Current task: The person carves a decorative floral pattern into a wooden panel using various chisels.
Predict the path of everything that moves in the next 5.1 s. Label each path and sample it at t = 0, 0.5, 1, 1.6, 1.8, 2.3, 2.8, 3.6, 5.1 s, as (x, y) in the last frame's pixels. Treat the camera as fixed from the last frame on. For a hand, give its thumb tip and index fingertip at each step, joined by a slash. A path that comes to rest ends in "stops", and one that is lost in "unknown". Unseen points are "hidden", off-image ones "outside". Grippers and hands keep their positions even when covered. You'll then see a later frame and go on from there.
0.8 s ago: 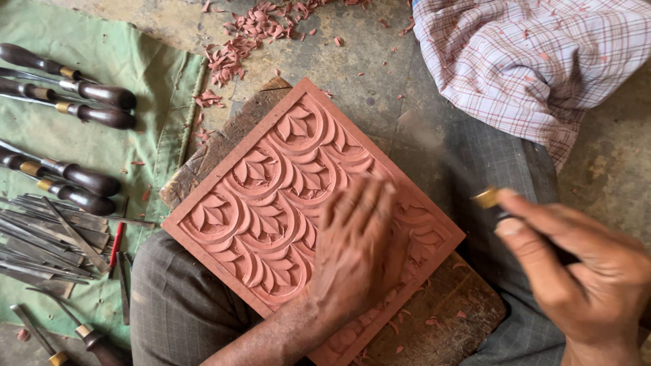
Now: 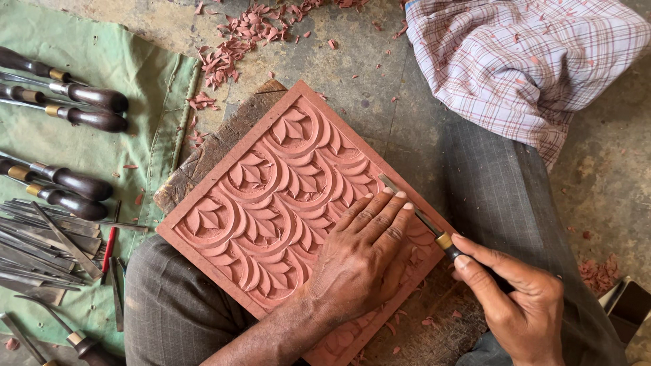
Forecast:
chisel with dark handle and brass ferrule: (444, 241) (438, 231) (470, 211) (423, 249) (422, 249) (420, 244) (418, 237) (431, 230) (443, 232)
left hand: (403, 247)/(405, 207) (403, 243)/(400, 201) (403, 240)/(406, 208) (412, 257)/(401, 214) (414, 256)/(400, 213) (411, 252)/(399, 213) (410, 255)/(398, 211) (405, 236)/(402, 204) (396, 243)/(397, 206)
right hand: (465, 261)/(463, 241) (460, 250)/(458, 231) (486, 240)/(485, 213) (430, 267)/(433, 245) (427, 270)/(429, 248) (429, 267)/(430, 245) (431, 260)/(427, 237) (441, 250)/(443, 225) (470, 249)/(462, 227)

